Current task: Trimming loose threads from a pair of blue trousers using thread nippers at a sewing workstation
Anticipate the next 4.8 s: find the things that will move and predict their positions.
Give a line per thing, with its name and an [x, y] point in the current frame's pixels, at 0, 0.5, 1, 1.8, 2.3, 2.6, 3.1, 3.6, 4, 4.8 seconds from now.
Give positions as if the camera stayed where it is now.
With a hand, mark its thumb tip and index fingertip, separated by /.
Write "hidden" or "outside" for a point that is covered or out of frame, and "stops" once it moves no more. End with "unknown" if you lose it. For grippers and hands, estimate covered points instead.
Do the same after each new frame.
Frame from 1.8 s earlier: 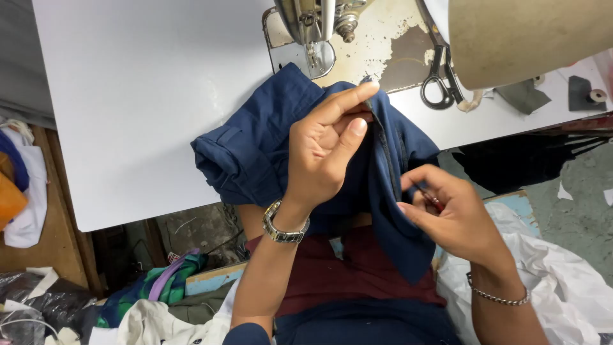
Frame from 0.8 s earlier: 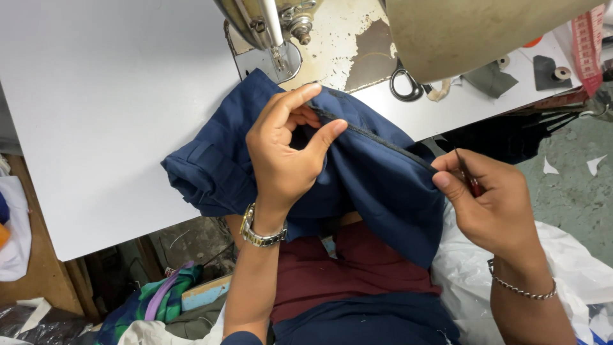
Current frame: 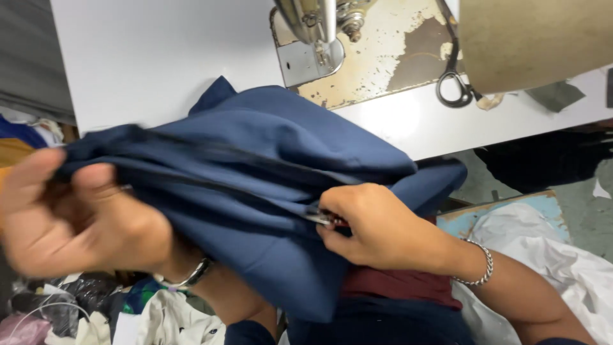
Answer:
blue trousers: [268, 182] [256, 182] [276, 175] [297, 177] [302, 174] [298, 179] [304, 188] [278, 197] [279, 206] [340, 166]
red-handled thread nippers: [329, 220] [397, 188] [441, 166] [570, 133] [590, 132] [559, 188] [492, 308] [350, 200] [334, 169] [405, 132]
left hand: [84, 158]/[56, 154] [162, 82]/[155, 76] [213, 68]/[204, 69] [307, 103]/[291, 119] [302, 96]/[305, 118] [301, 128]/[284, 132] [265, 138]/[269, 139] [261, 166]/[256, 167] [280, 168]/[268, 153] [354, 95]/[348, 79]
right hand: [321, 228]/[341, 228] [365, 208]/[375, 206] [417, 172]/[424, 187] [533, 134]/[540, 136] [558, 140]/[565, 142] unknown

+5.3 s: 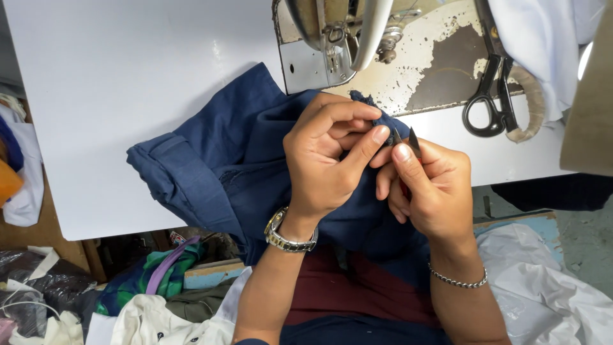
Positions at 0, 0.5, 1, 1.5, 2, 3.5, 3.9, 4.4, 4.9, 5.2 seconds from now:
blue trousers: [278, 163] [278, 160] [278, 164] [281, 166] [278, 167] [277, 167] [275, 169] [274, 170] [327, 201] [323, 200]
red-handled thread nippers: [406, 158] [420, 156] [424, 162] [416, 174] [403, 174] [400, 174] [393, 172] [437, 168] [478, 161] [469, 163]
left hand: [383, 127]/[375, 113] [386, 130]/[379, 117] [370, 148]/[368, 113] [367, 152]/[368, 119] [363, 158]/[367, 123] [361, 159]/[363, 124] [360, 161]/[364, 127] [365, 135]/[402, 127] [404, 167]/[407, 161] [412, 159]/[401, 164]
right hand: [400, 147]/[377, 161] [412, 143]/[387, 156] [419, 159]/[416, 162] [404, 170]/[396, 174] [396, 170]/[381, 179] [396, 172]/[379, 179] [391, 170]/[374, 179] [397, 146]/[422, 149] [448, 160]/[437, 162] [430, 158]/[429, 165]

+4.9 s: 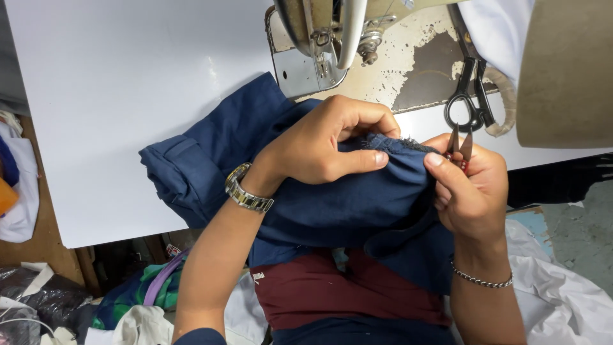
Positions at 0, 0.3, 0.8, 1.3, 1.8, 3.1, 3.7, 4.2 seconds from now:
red-handled thread nippers: [459, 153] [450, 155] [463, 162] [403, 164] [402, 163] [401, 162] [405, 153] [407, 154]
left hand: [389, 159]/[392, 153] [397, 151]/[387, 157] [384, 132]/[371, 152] [386, 133]/[380, 154] [387, 134]/[388, 156] [386, 134]/[387, 153] [390, 149]/[396, 147] [393, 159]/[399, 151]
right hand: [431, 154]/[422, 157] [415, 153]/[415, 160] [442, 147]/[452, 133] [399, 161]/[384, 169] [399, 159]/[384, 171] [398, 158]/[388, 172] [405, 157]/[392, 172] [411, 158]/[400, 170]

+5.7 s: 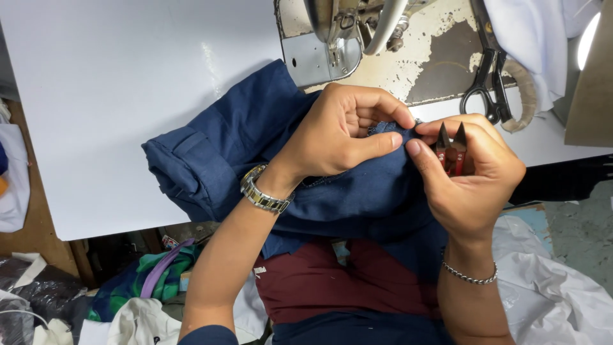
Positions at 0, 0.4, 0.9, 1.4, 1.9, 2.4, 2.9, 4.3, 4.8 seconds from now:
blue trousers: [326, 194] [325, 193] [330, 199] [334, 199] [336, 202] [331, 204] [329, 205] [329, 209] [330, 211]
red-handled thread nippers: [451, 153] [464, 134] [457, 205] [476, 179] [463, 153] [453, 173] [465, 168] [424, 173] [442, 161]
left hand: [401, 140]/[411, 127] [400, 146]/[410, 127] [395, 131]/[389, 156] [401, 135]/[403, 159] [401, 142]/[389, 159] [401, 140]/[387, 159] [400, 143]/[387, 158] [407, 149]/[405, 148] [400, 145]/[404, 150]
right hand: [411, 132]/[424, 132] [440, 122]/[438, 144] [398, 196]/[406, 191] [419, 151]/[421, 155] [431, 131]/[429, 153] [413, 144]/[416, 157] [421, 147]/[423, 152] [414, 166]/[415, 191] [433, 157]/[421, 166]

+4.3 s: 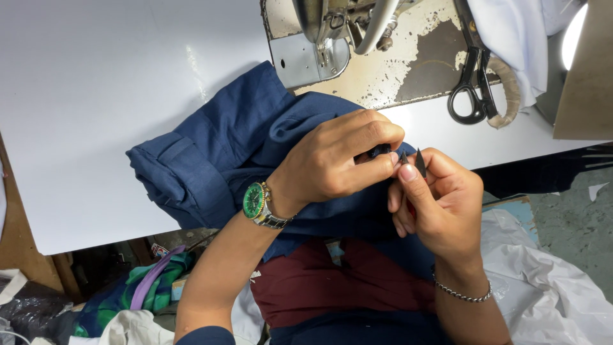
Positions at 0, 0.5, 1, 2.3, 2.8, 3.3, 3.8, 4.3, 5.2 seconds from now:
blue trousers: [321, 211] [322, 213] [320, 214] [321, 214] [325, 216] [326, 218] [323, 216] [342, 225] [367, 244]
red-handled thread nippers: [414, 171] [431, 159] [436, 153] [442, 164] [453, 169] [447, 175] [443, 180] [436, 185] [446, 178]
left hand: [396, 148]/[395, 147] [390, 144]/[394, 149] [393, 145]/[397, 150] [398, 150]/[396, 154] [395, 151]/[401, 149] [400, 154]/[398, 153] [395, 149]/[396, 156] [375, 147]/[385, 155] [395, 218]/[380, 181]
right hand: [404, 165]/[406, 189] [422, 155]/[411, 164] [409, 145]/[409, 157] [411, 148]/[415, 154] [413, 149]/[411, 154] [446, 153]/[438, 144] [412, 161]/[418, 168] [400, 169]/[407, 169] [416, 182]/[403, 186]

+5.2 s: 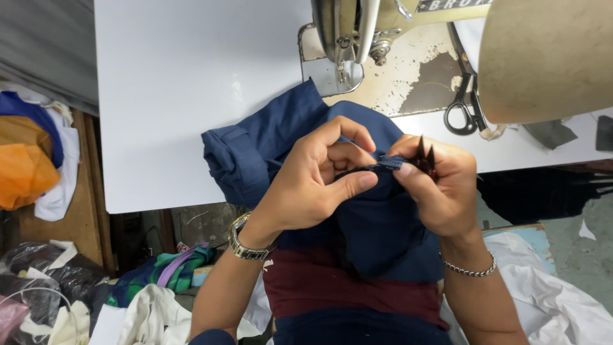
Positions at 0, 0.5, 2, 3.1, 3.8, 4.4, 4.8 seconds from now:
blue trousers: [359, 206] [364, 188] [356, 191] [358, 196] stops
red-handled thread nippers: [424, 160] hidden hidden [431, 173] [446, 163] [451, 156] [456, 151]
left hand: [378, 181]/[370, 154] [399, 149]/[405, 131] [401, 157]/[401, 137] [397, 155]/[402, 139] [395, 162]/[396, 138] [395, 169]/[387, 155] [395, 173]/[397, 164]
right hand: [400, 162]/[392, 167] [449, 120]/[446, 123] [431, 151]/[431, 145] [407, 161]/[425, 161] [407, 150]/[408, 144] [423, 141]/[423, 155] [431, 140]/[436, 148]

